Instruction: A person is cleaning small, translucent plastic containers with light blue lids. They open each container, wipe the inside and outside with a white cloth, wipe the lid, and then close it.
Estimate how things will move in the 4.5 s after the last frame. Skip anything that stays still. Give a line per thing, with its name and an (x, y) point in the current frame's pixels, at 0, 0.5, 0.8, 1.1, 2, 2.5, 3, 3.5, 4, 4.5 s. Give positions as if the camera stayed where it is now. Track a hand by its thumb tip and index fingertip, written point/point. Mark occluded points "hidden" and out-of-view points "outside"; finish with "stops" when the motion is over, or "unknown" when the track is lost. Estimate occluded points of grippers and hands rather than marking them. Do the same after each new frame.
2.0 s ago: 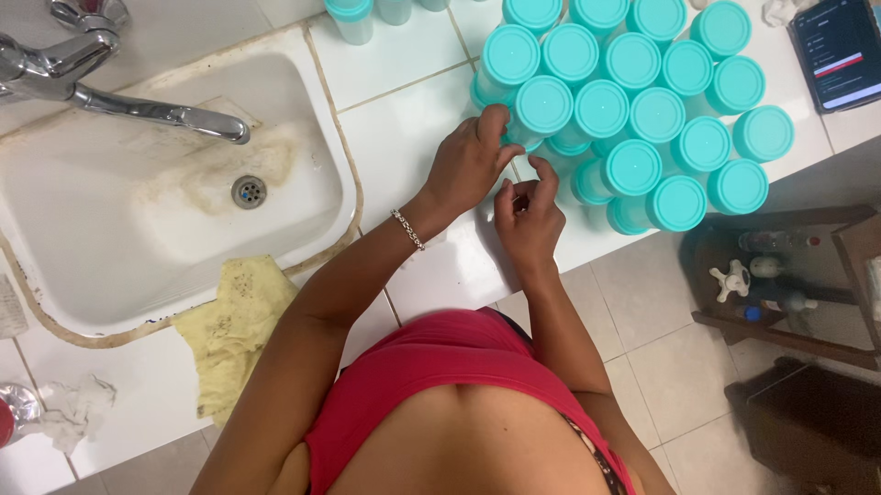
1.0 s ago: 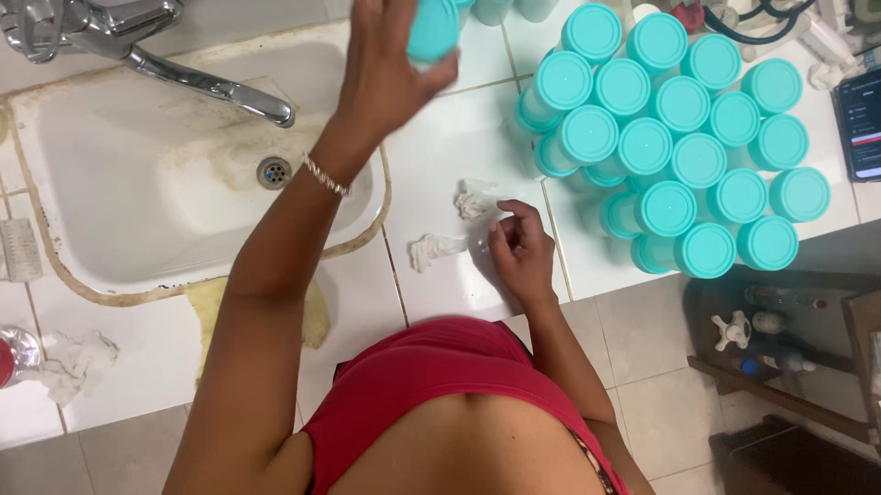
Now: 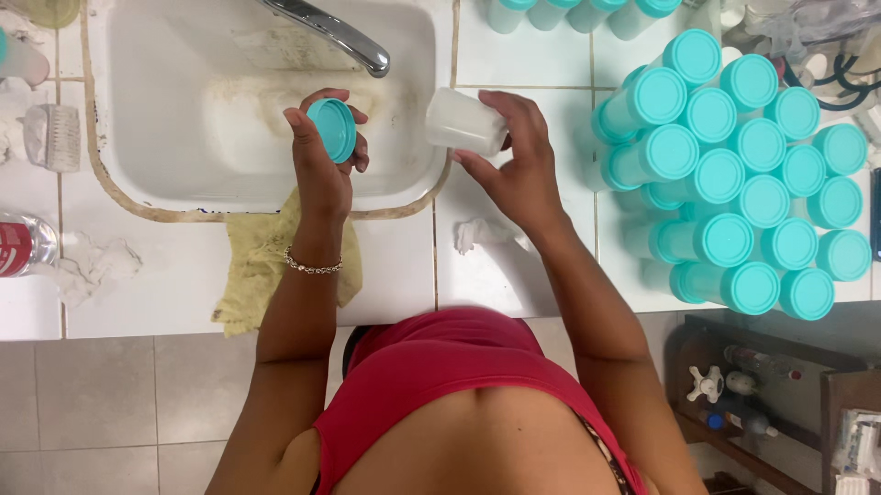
translucent plastic container: (465, 122) (409, 80) (439, 97) (499, 120) (438, 145) (453, 166) (458, 172) (451, 184) (462, 185) (460, 193)
light blue lid: (330, 131) (321, 125) (354, 135) (435, 209) (439, 227) stops
crumpled white cloth: (480, 235) (480, 235) (480, 235) (480, 235) (471, 239) (469, 191) (467, 185) (462, 209) (451, 183) (458, 190)
left hand: (288, 109)/(346, 98) (300, 109)/(327, 110) (339, 111)/(356, 117) (445, 195)/(421, 208) (418, 143)/(420, 138) (440, 162)/(438, 143) (450, 189)/(444, 146) (445, 175)/(451, 145) (452, 202)/(455, 147) (451, 198)/(458, 159)
right hand: (458, 155)/(483, 101) (415, 119)/(401, 55) (447, 130)/(460, 79) (496, 151)/(532, 125) (486, 249)/(482, 233) (483, 207)/(481, 187) (478, 189)/(471, 196) (456, 223)/(460, 219) (464, 223)/(452, 178) (457, 229)/(442, 192)

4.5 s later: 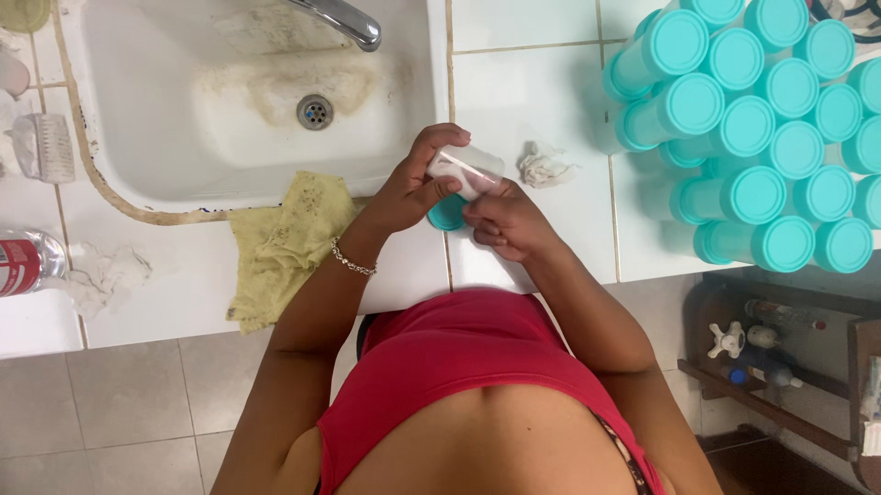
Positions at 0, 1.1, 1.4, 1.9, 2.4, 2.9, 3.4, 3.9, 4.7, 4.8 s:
translucent plastic container: (465, 172) (437, 142) (440, 149) (455, 176) (473, 168) (475, 175) (470, 160) (453, 142) (417, 164) (420, 160)
crumpled white cloth: (463, 168) (545, 131) (447, 144) (472, 148) (478, 151) (495, 154) (495, 152) (521, 148) (519, 168) (512, 170)
left hand: (456, 177)/(461, 136) (438, 158)/(420, 117) (445, 160)/(433, 129) (455, 174)/(448, 152) (455, 169)/(450, 140) (467, 192)/(465, 146) (461, 179)/(450, 127) (454, 165)/(419, 131) (383, 129)/(431, 99) (380, 123)/(430, 98)
right hand: (464, 209)/(446, 172) (550, 159)/(548, 126) (478, 185)/(454, 166) (481, 160)/(480, 155) (494, 158)/(491, 146) (502, 158)/(494, 146) (494, 161)/(490, 157) (527, 164)/(526, 143) (539, 170)/(552, 164) (533, 171)/(544, 167)

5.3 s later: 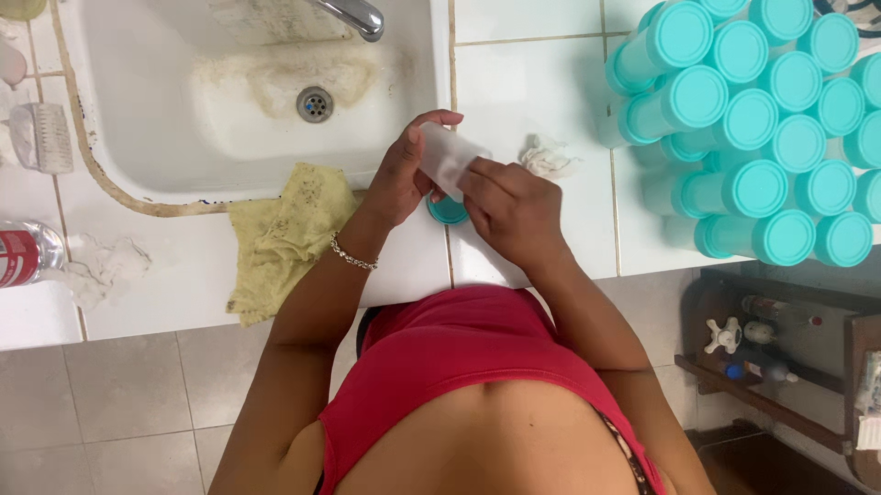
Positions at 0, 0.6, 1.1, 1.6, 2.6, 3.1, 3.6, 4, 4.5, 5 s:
translucent plastic container: (452, 159) (429, 130) (428, 131) (456, 169) (464, 175) (577, 196) (632, 182) (647, 177) stops
light blue lid: (447, 206) (447, 206) (446, 203) (487, 187) (493, 188) (584, 185) (639, 176) (658, 174) stops
crumpled white cloth: (458, 170) (513, 202) (558, 218) stops
left hand: (415, 128)/(456, 119) (399, 105)/(417, 111) (392, 104)/(413, 115) (447, 147)/(446, 140) (453, 153)/(467, 158) (489, 191)/(498, 167) (484, 180)/(487, 172) (486, 181)/(487, 172) (473, 164)/(473, 162) (500, 97)/(499, 98)
right hand: (472, 187)/(470, 188) (529, 216)/(523, 192) (436, 233)/(462, 175) (465, 209)/(520, 154) (474, 208)/(514, 155) (535, 207)/(596, 179) (604, 195)/(638, 209) (620, 192)/(610, 208) (738, 328)/(731, 320) outside

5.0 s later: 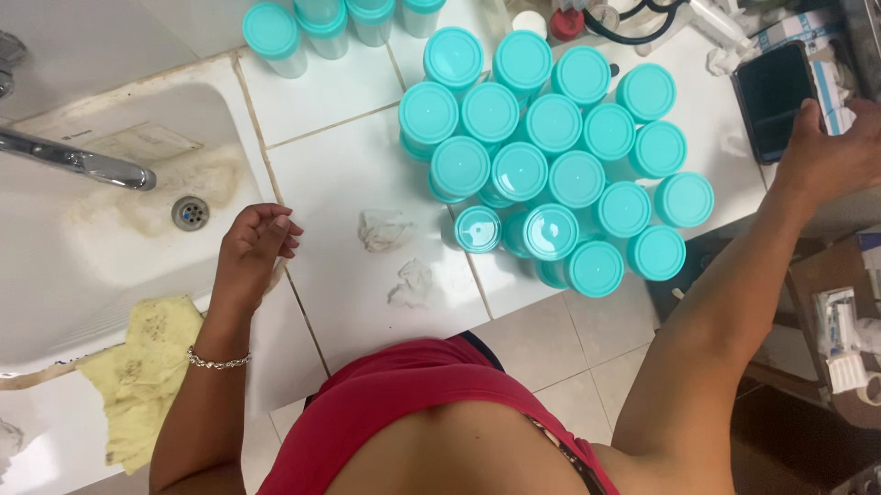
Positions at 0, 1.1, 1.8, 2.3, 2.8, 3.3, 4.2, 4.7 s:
translucent plastic container: (284, 54) (269, 62) (327, 384) (334, 376) (324, 294) (270, 295) (162, 276) (245, 272)
light blue lid: (270, 28) (262, 39) (298, 390) (310, 383) (230, 310) (329, 325) (309, 333) (309, 333)
crumpled white cloth: (412, 285) (412, 285) (412, 285) (412, 285) (412, 285) (412, 285) (411, 293) (395, 273)
left hand: (283, 218)/(289, 215) (291, 63)/(230, 0) (337, 392)/(336, 350) (334, 386)/(332, 338) (247, 298)/(255, 278) (362, 347)/(342, 295) (193, 281)/(172, 249) (226, 272)/(222, 234)
right hand: (817, 93)/(853, 101) (773, 244)/(767, 228) (323, 389)/(315, 365) (317, 377)/(322, 330) (323, 309)/(338, 263) (238, 309)/(288, 278) (399, 324)/(401, 291) (380, 290)/(401, 271)

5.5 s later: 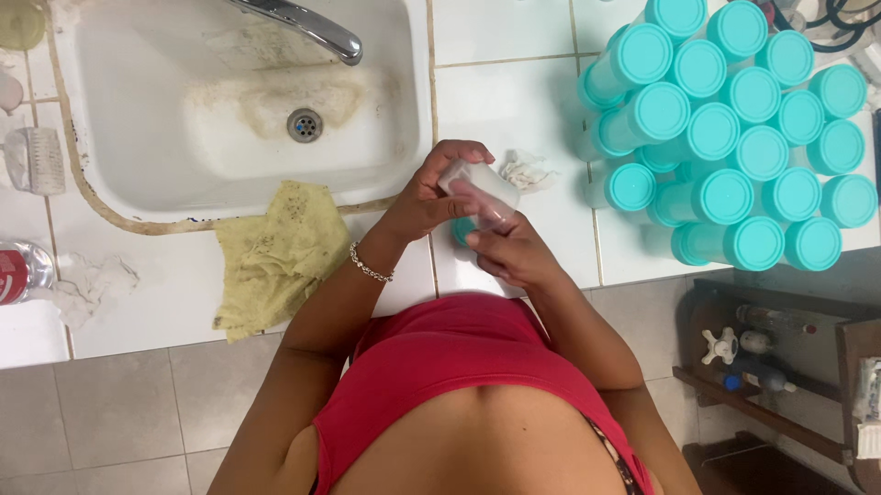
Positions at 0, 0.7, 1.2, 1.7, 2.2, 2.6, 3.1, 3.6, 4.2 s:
translucent plastic container: (479, 194) (471, 177) (487, 207) (491, 211) (470, 177) (445, 153) (451, 158) (452, 162) (468, 187)
crumpled white cloth: (485, 186) (474, 169) (474, 195) (475, 187) (490, 194) (526, 176) (527, 175) (470, 186) (469, 195)
left hand: (475, 205)/(472, 155) (455, 172)/(470, 132) (487, 214)/(485, 180) (490, 193)/(499, 180) (459, 158)/(466, 146) (411, 121)/(441, 121) (425, 130)/(443, 131) (435, 134)/(447, 137) (468, 173)/(468, 154)
right hand: (467, 238)/(457, 188) (501, 231)/(485, 196) (522, 261)/(491, 197) (485, 243)/(486, 230) (486, 231)/(503, 207) (547, 179)/(542, 166) (511, 171)/(534, 177) (469, 214)/(473, 180) (465, 225)/(454, 214)

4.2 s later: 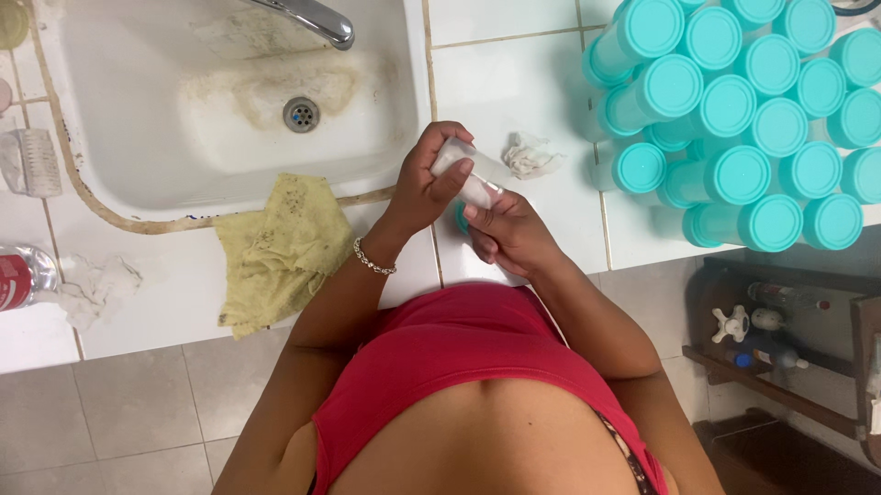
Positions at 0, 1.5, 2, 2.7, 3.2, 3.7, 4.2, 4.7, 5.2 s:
translucent plastic container: (469, 173) (454, 129) (469, 127) (469, 127) (469, 127) (472, 132) (540, 203) (582, 250) (599, 224)
light blue lid: (465, 216) (465, 216) (485, 210) (453, 181) (456, 140) (494, 119) (571, 179) (635, 242) (670, 204)
crumpled white cloth: (471, 182) (538, 164) (540, 181) (470, 194) (490, 200) (496, 190) (500, 186) stops
left hand: (469, 159)/(468, 139) (468, 157)/(439, 106) (497, 241)/(497, 193) (445, 145)/(492, 131) (444, 152)/(456, 103) (491, 142)/(483, 91) (548, 211)/(540, 160) (609, 281)/(635, 204) (614, 245)/(637, 146)
right hand: (467, 213)/(456, 202) (552, 167)/(548, 153) (561, 194)/(556, 175) (476, 201)/(467, 194) (482, 202)/(483, 187) (492, 205)/(505, 164) (525, 223)/(549, 180) (621, 225)/(566, 202) (580, 233)/(629, 214)

